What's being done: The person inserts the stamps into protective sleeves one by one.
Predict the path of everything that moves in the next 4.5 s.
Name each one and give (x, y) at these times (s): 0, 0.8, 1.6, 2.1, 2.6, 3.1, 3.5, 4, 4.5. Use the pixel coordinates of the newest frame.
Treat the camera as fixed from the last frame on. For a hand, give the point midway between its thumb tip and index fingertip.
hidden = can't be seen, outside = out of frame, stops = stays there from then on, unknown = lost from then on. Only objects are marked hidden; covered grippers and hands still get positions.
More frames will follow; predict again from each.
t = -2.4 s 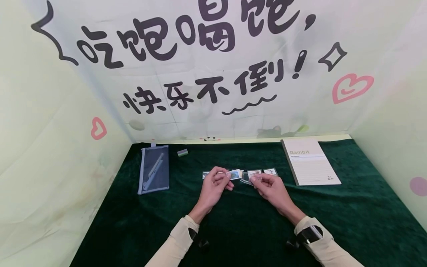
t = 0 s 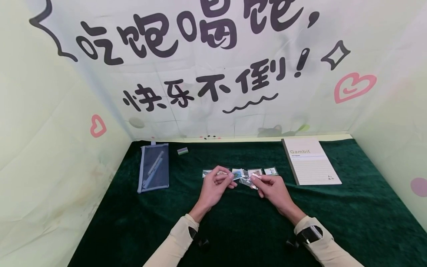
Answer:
blue postage stamp: (237, 175) (240, 180) (242, 181) (244, 184) (245, 184) (245, 184) (243, 185) (213, 178) (190, 174)
clear plastic stamp sleeve: (247, 179) (248, 180) (246, 181) (245, 183) (246, 183) (246, 184) (243, 184) (213, 177) (190, 173)
left hand: (233, 175) (236, 178) (239, 181) (240, 184) (242, 184) (242, 185) (240, 182) (208, 175) (186, 171)
right hand: (253, 180) (252, 178) (252, 179) (251, 180) (251, 180) (250, 181) (247, 181) (218, 173) (195, 172)

